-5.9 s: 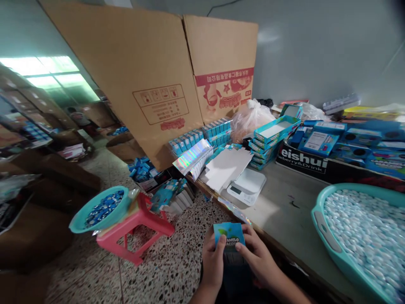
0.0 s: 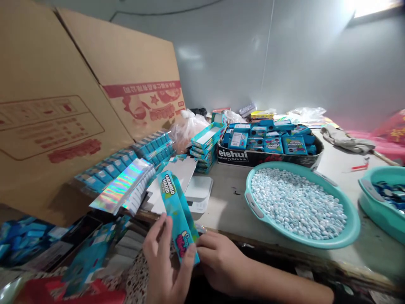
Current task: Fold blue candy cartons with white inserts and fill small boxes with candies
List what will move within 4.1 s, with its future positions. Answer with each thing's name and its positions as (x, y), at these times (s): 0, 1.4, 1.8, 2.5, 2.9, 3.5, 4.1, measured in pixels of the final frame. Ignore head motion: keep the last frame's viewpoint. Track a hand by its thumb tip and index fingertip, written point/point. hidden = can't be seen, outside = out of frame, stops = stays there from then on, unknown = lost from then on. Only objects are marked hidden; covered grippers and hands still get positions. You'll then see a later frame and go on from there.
bunch of flat blue candy cartons with white backs: (180, 171) hidden hidden (173, 180) (175, 176) (177, 180) (177, 180)

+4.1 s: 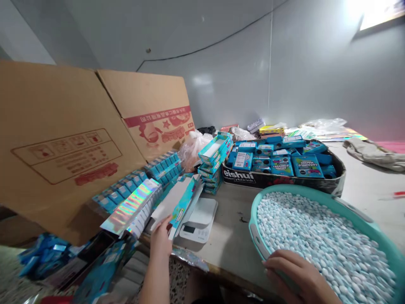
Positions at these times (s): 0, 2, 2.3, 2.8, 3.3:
bunch of flat blue candy cartons with white backs: (180, 204) (151, 259) (155, 279) outside (193, 291)
left hand: (170, 216)/(170, 217) (127, 257)/(129, 239) (129, 279)/(149, 260) outside (182, 284)/(180, 260)
right hand: (270, 269)/(263, 272) (171, 270)/(177, 223) (178, 290)/(173, 252) outside/(184, 291) (202, 296)/(200, 277)

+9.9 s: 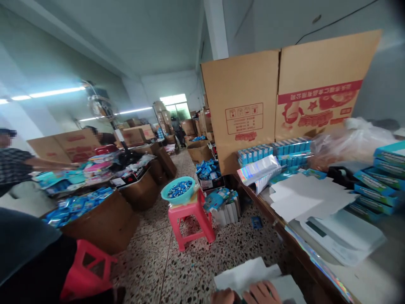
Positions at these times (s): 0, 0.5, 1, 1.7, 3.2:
bunch of flat blue candy cartons with white backs: (256, 283) (260, 292) (263, 300) outside (216, 248)

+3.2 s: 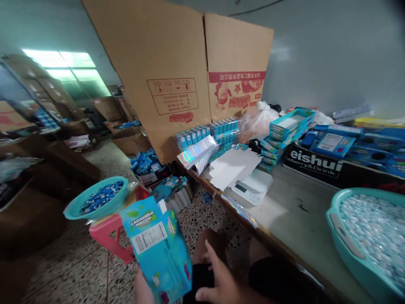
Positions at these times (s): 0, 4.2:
bunch of flat blue candy cartons with white backs: (158, 249) (197, 258)
left hand: (141, 261)/(164, 259) (200, 274)/(210, 266)
right hand: outside/(202, 246) (218, 286)/(216, 273)

